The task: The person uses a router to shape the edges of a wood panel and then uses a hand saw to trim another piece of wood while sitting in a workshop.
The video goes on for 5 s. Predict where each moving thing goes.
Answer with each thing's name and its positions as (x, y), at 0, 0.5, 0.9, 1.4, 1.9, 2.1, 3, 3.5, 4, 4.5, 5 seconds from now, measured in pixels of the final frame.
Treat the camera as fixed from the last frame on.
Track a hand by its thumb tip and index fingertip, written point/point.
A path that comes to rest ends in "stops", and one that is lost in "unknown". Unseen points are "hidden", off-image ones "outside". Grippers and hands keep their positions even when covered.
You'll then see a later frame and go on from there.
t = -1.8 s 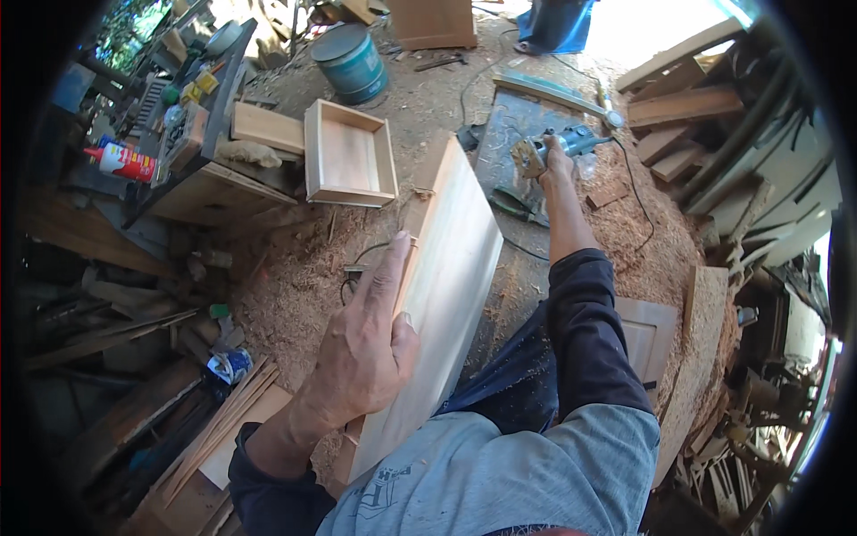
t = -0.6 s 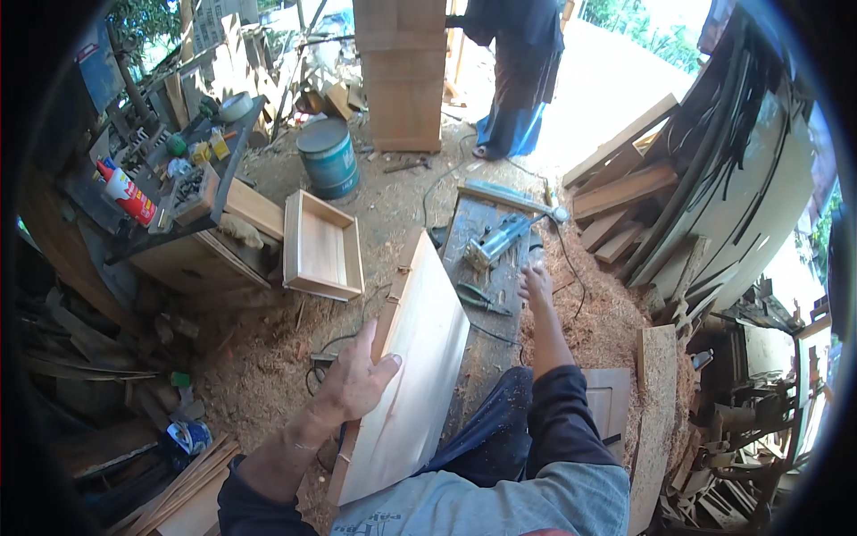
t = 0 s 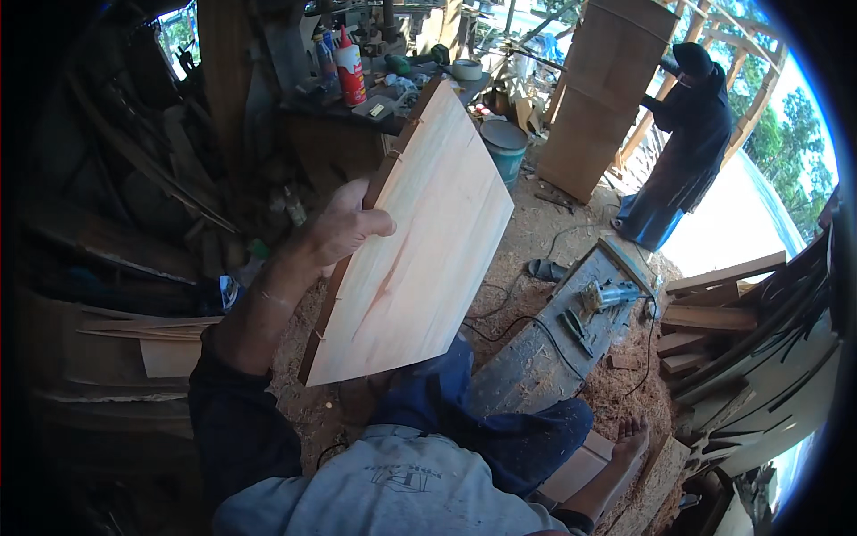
flat pale wood panel: (408, 248) (299, 348) (312, 410) (340, 425) hidden hidden hidden hidden hidden hidden hidden
raised-panel wooden cabinet door: (578, 469) (578, 469) (578, 469) (578, 469) (578, 469) (578, 469) (578, 469) (578, 469) (576, 478) (557, 472) (596, 449)
hand saw with wooden handle: hidden hidden hidden hidden (547, 502) (547, 502) (546, 499) (550, 496) outside outside (636, 509)
left hand: (393, 224)/(402, 192) (295, 352)/(294, 333) (310, 421)/(316, 405) (357, 439)/(358, 425) (349, 420)/(351, 410) (359, 409)/(361, 400) (398, 392)/(398, 388) (402, 385)/(401, 382) (423, 374)/(421, 373) (347, 392)/(349, 387) (445, 315)/(445, 310)
right hand: (645, 419)/(641, 413) (638, 372)/(637, 362) (620, 350)/(619, 345) (608, 369)/(608, 362) (605, 511)/(605, 509) (539, 513)/(545, 514) (507, 485)/(515, 483) (512, 492)/(522, 489) (566, 526)/(568, 535) (579, 526)/(580, 528) (610, 489)/(621, 489)

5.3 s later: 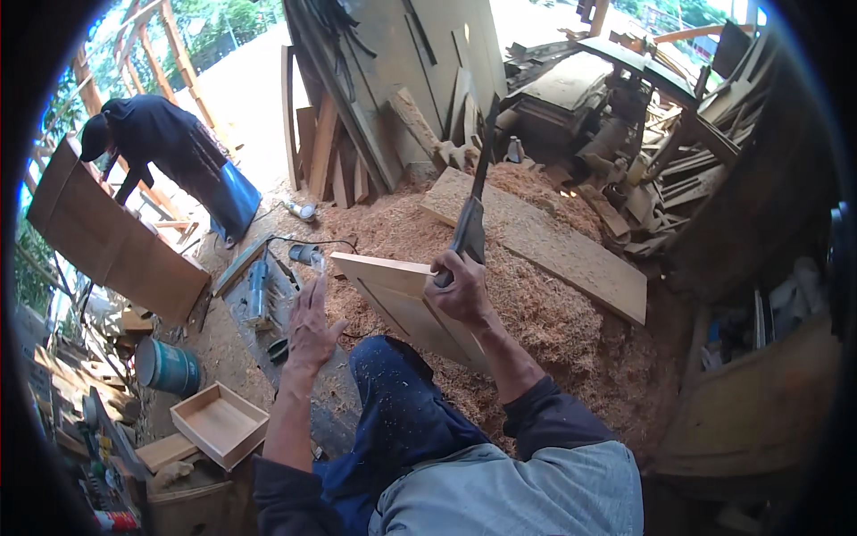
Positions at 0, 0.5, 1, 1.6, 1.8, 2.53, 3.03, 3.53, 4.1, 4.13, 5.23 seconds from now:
raised-panel wooden cabinet door: (412, 308) (423, 285) (273, 374) (270, 403) (270, 405) (277, 392) (274, 390) (273, 391) (271, 389) (271, 390) (279, 393)
hand saw with wooden handle: (474, 201) (574, 102) (388, 223) (338, 313) (307, 329) (300, 362) (291, 362) (289, 336) (271, 352) (271, 353) (257, 346)
left hand: (342, 321)/(322, 276) (400, 293)/(375, 268) (258, 388)/(230, 379) (256, 413)/(232, 407) (251, 386)/(236, 385) (243, 332)/(247, 338) (241, 329)/(243, 340) (240, 328)/(243, 338) (239, 327)/(243, 337) (239, 327)/(244, 337) (246, 329)/(248, 341)
right hand: (434, 279)/(437, 267) (523, 231)/(541, 215) (377, 268)/(359, 211) (384, 404)/(393, 331) (370, 424)/(375, 343) (359, 433)/(355, 377) (354, 430)/(341, 374) (351, 423)/(345, 365) (330, 418)/(320, 362) (330, 418)/(320, 362) (319, 409)/(302, 357)

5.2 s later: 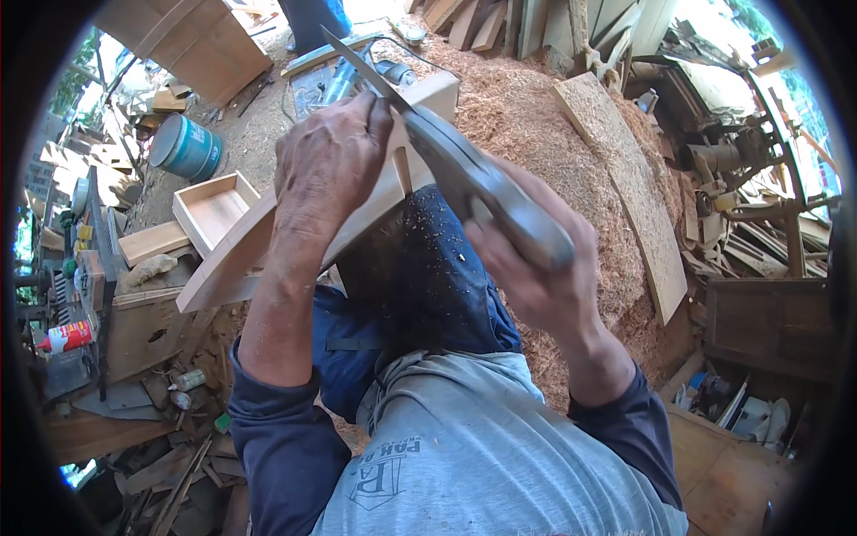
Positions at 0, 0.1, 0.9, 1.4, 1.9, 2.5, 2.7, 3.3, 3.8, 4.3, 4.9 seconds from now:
raised-panel wooden cabinet door: (348, 198) (344, 197) (339, 196) (347, 189) (343, 184) (348, 184) (349, 183) (330, 188) stops
hand saw with wooden handle: (415, 121) (401, 115) (395, 98) (405, 102) (447, 134) (454, 145) (415, 93) (434, 129) (402, 148) (395, 153) (367, 133)
left hand: (387, 96)/(365, 115) (378, 92)/(357, 113) (379, 100)/(361, 123) (360, 77)/(346, 105) (366, 89)/(354, 111) (372, 85)/(356, 108) (379, 88)/(363, 113) (332, 111)/(326, 135) (339, 107)/(334, 125) stops
right hand: (480, 245)/(493, 166) (465, 245)/(476, 167) (455, 223)/(471, 139) (461, 234)/(479, 153) (504, 260)/(518, 170) (502, 272)/(519, 188) (468, 200)/(482, 128) (497, 272)/(515, 184) (468, 284)/(477, 195) (465, 282)/(473, 192) (438, 263)/(442, 166)

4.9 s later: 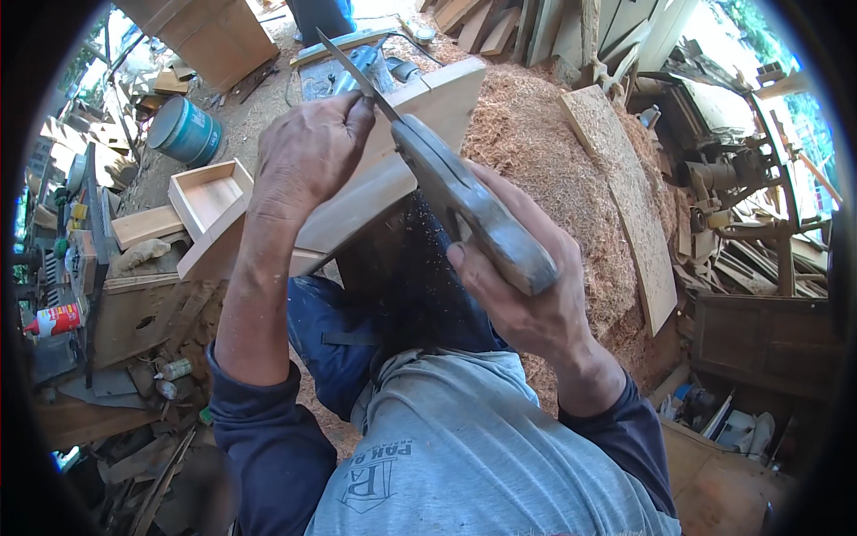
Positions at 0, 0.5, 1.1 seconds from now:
raised-panel wooden cabinet door: (351, 181) (349, 184) (373, 169)
hand saw with wooden handle: (406, 129) (402, 129) (453, 176)
right hand: (467, 265)/(478, 170) (450, 260)/(465, 168) (482, 300)/(502, 202)

